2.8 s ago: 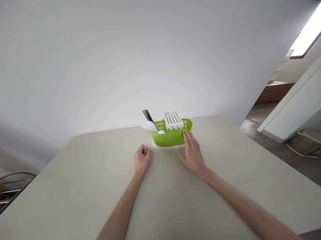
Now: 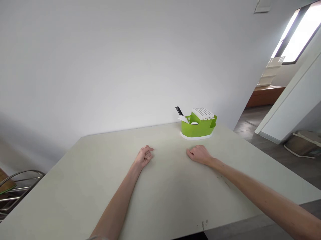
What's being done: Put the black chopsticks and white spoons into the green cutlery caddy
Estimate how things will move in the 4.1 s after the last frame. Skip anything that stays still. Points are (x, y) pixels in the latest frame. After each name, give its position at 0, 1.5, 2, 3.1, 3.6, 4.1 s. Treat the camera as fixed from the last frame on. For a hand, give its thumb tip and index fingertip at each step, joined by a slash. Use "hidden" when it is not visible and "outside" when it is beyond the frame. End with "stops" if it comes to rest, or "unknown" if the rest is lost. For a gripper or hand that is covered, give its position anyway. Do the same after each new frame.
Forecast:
left hand: (154, 149)/(143, 152) (156, 149)/(145, 151) (158, 151)/(147, 154) (161, 159)/(154, 158) stops
right hand: (187, 150)/(194, 158) (181, 150)/(186, 156) (181, 150)/(186, 158) (184, 150)/(190, 155) (184, 148)/(190, 152) (183, 148)/(189, 152)

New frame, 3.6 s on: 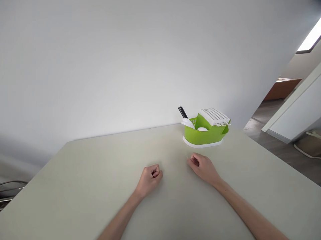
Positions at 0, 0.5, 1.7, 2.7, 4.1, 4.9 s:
green cutlery caddy: (206, 131) (206, 131) (206, 131) (206, 131) (194, 139) (182, 148)
bunch of black chopsticks: (183, 113) (183, 113) (183, 113) (183, 113) (174, 117) (161, 123)
pair of white spoons: (196, 126) (196, 126) (196, 126) (196, 126) (176, 129) (160, 136)
single white spoon: (187, 124) (187, 124) (187, 124) (187, 124) (168, 126) (153, 133)
left hand: (162, 173)/(151, 176) (162, 174)/(152, 177) (161, 175)/(153, 178) (160, 181)/(157, 183) (160, 183)/(158, 184) (156, 168)/(148, 174)
right hand: (188, 159)/(196, 165) (188, 160)/(195, 165) (190, 158)/(194, 162) (209, 149)/(211, 145) (199, 158)/(198, 157) (193, 167)/(195, 176)

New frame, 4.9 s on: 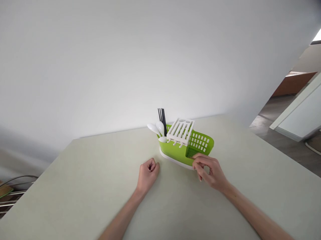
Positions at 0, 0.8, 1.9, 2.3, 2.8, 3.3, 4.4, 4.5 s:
green cutlery caddy: (185, 145) (178, 158) stops
bunch of black chopsticks: (163, 120) (144, 140) (145, 139) (145, 139) (147, 140) (146, 135) (96, 200) (92, 206)
pair of white spoons: (161, 133) (155, 158) (161, 163) stops
single white spoon: (154, 129) (140, 160) (148, 149) stops
left hand: (158, 165)/(150, 170) (137, 153)/(141, 154) (129, 143)/(141, 141) (135, 127)/(145, 127) (148, 128)/(149, 131) (136, 110)/(138, 116) (107, 163)/(107, 167) (112, 167)/(110, 171)
right hand: (195, 164)/(197, 173) (203, 160)/(206, 181) (207, 147)/(210, 157) (207, 148)/(208, 157) stops

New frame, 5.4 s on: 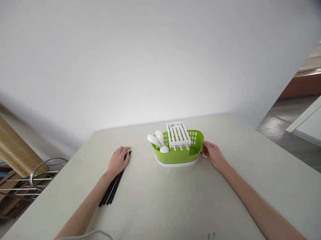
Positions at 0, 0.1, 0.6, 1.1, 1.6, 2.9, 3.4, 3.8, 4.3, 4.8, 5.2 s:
bunch of black chopsticks: (114, 185) (114, 185) (104, 182) (115, 167) (116, 162) (128, 184) stops
pair of white spoons: (162, 143) (162, 143) (162, 143) (162, 143) (162, 143) (168, 138) (167, 135) (167, 134) (138, 116) (122, 144) (124, 155)
left hand: (129, 153)/(130, 149) (130, 154)/(129, 148) (123, 166)/(122, 157) (119, 164)/(117, 155) (117, 164)/(115, 157) (170, 145)/(167, 132) (168, 139)/(164, 139) (167, 135)/(162, 139) (126, 112)/(128, 115) (116, 140)/(115, 142) (124, 148)/(121, 151)

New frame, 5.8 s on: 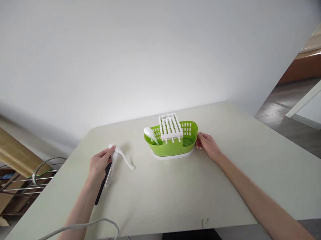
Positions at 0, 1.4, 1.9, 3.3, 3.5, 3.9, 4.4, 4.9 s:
pair of white spoons: (117, 158) (119, 175) (117, 175) (112, 169) stops
single white spoon: (150, 135) (150, 135) (150, 135) (108, 125) (123, 142) (125, 156) (128, 170) (128, 171)
left hand: (117, 146)/(115, 151) (130, 156)/(126, 159) (129, 154)/(122, 159) (103, 114)/(111, 111) (127, 133)/(127, 130) (135, 148)/(131, 142) (132, 155)/(128, 149) (131, 162)/(129, 151)

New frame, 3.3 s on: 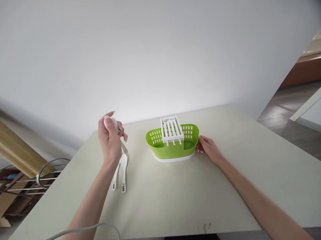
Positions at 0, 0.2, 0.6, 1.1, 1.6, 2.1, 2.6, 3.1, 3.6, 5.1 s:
single white spoon: (113, 127) (126, 144) (128, 156) (130, 171) (130, 172) (131, 173) (135, 178) (126, 183) (127, 173) (127, 173)
left hand: (109, 117)/(115, 114) (130, 135)/(130, 132) (137, 150)/(133, 144) (134, 157)/(130, 150) (133, 164)/(131, 153) (136, 154)/(128, 149) (136, 159)/(135, 151) (135, 163)/(139, 158) (167, 157)/(163, 141) (170, 155)/(171, 143)

